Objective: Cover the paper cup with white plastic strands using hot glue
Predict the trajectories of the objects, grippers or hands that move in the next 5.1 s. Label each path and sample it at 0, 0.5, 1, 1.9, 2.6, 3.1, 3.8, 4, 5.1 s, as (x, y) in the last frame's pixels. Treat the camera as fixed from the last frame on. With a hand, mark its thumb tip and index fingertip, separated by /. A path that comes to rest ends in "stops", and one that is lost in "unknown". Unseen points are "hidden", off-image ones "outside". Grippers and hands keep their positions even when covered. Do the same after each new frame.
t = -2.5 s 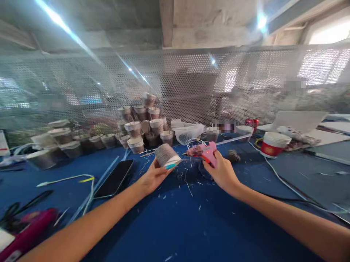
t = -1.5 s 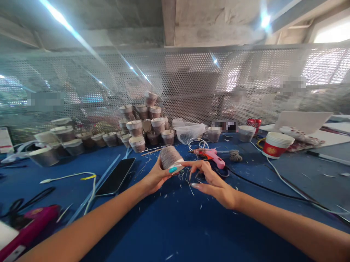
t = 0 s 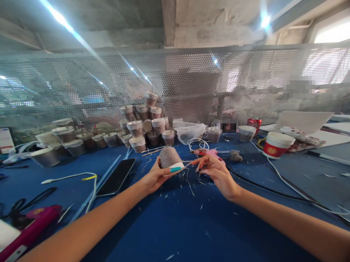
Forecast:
pink hot glue gun: (210, 154) (210, 154) (210, 154) (210, 154) (212, 153) (215, 141) (208, 148) stops
right hand: (204, 172)/(202, 168) (200, 186)/(193, 178) (200, 177)/(198, 171) (208, 169)/(206, 169) (211, 157)/(219, 156) (218, 146)/(220, 148) (207, 157)/(210, 151) stops

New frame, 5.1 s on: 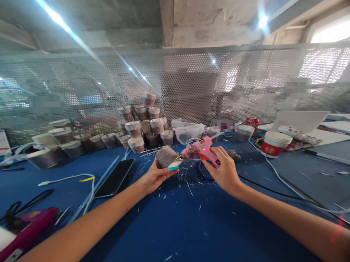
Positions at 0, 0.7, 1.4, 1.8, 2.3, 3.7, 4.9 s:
pink hot glue gun: (203, 148) (204, 148) (206, 148) (207, 147) (208, 147) (216, 154) (216, 154)
left hand: (172, 171)/(167, 154) (172, 170)/(170, 154) (171, 168)/(168, 151) (171, 165)/(169, 151) (172, 167)/(170, 150) (174, 169)/(168, 149) (176, 177)/(173, 153)
right hand: (205, 158)/(206, 152) (206, 159)/(207, 152) (208, 158)/(209, 151) (210, 157)/(211, 151) (211, 157)/(212, 151) (199, 182)/(195, 179) (199, 189)/(194, 183)

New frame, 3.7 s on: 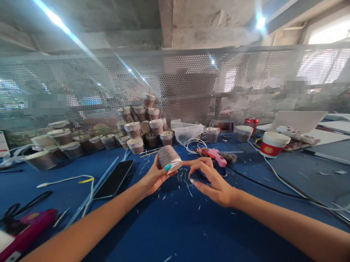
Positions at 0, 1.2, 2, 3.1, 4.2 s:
left hand: (171, 169)/(166, 150) (173, 177)/(171, 153) (170, 173)/(171, 152) (172, 174)/(171, 153) (163, 162)/(171, 158)
right hand: (196, 182)/(192, 179) (196, 188)/(191, 183) (202, 173)/(202, 172) (199, 183)/(197, 181) (213, 155)/(222, 152)

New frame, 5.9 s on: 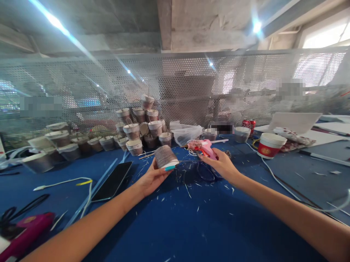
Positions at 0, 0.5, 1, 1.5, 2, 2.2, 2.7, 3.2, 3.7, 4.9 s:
right hand: (200, 155)/(210, 160) (202, 161)/(208, 163) (203, 162)/(205, 160) (206, 160)/(206, 157) (207, 159)/(207, 156) (206, 161)/(205, 157) (205, 161)/(205, 156) (208, 159)/(207, 154) stops

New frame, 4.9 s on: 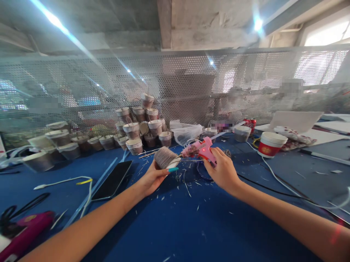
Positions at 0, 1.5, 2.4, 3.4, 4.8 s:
pink hot glue gun: (202, 148) (211, 152) stops
right hand: (206, 158)/(205, 153) (197, 171)/(193, 169) (196, 175)/(193, 174) (196, 174)/(195, 175) (201, 166)/(203, 160)

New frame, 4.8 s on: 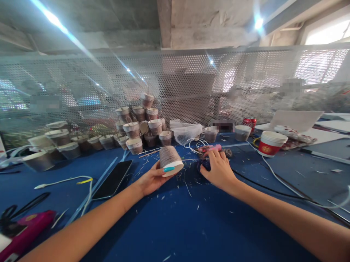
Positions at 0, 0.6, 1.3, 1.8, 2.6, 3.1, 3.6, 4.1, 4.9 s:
twine-wrapped paper cup: (171, 160) (168, 158) (168, 162) (168, 162) (159, 158) (160, 160) (163, 159) stops
pink hot glue gun: (212, 149) (213, 151) (214, 153) (215, 150) (192, 151) (190, 152) (194, 151) (198, 149) (203, 152)
thin gray-white twine strand: (190, 159) (189, 154) (190, 176) (190, 173) hidden hidden hidden hidden (184, 170)
left hand: (166, 172)/(169, 157) (165, 168)/(167, 155) (167, 172)/(167, 156) (165, 173)/(166, 155) (163, 170)/(160, 153) stops
right hand: (202, 165)/(203, 159) (208, 153)/(201, 153) (212, 153)/(220, 151) (215, 153)/(223, 153) (194, 160)/(200, 141) (193, 161)/(196, 142) (198, 160)/(199, 140) (202, 157)/(203, 138) (206, 152)/(210, 139)

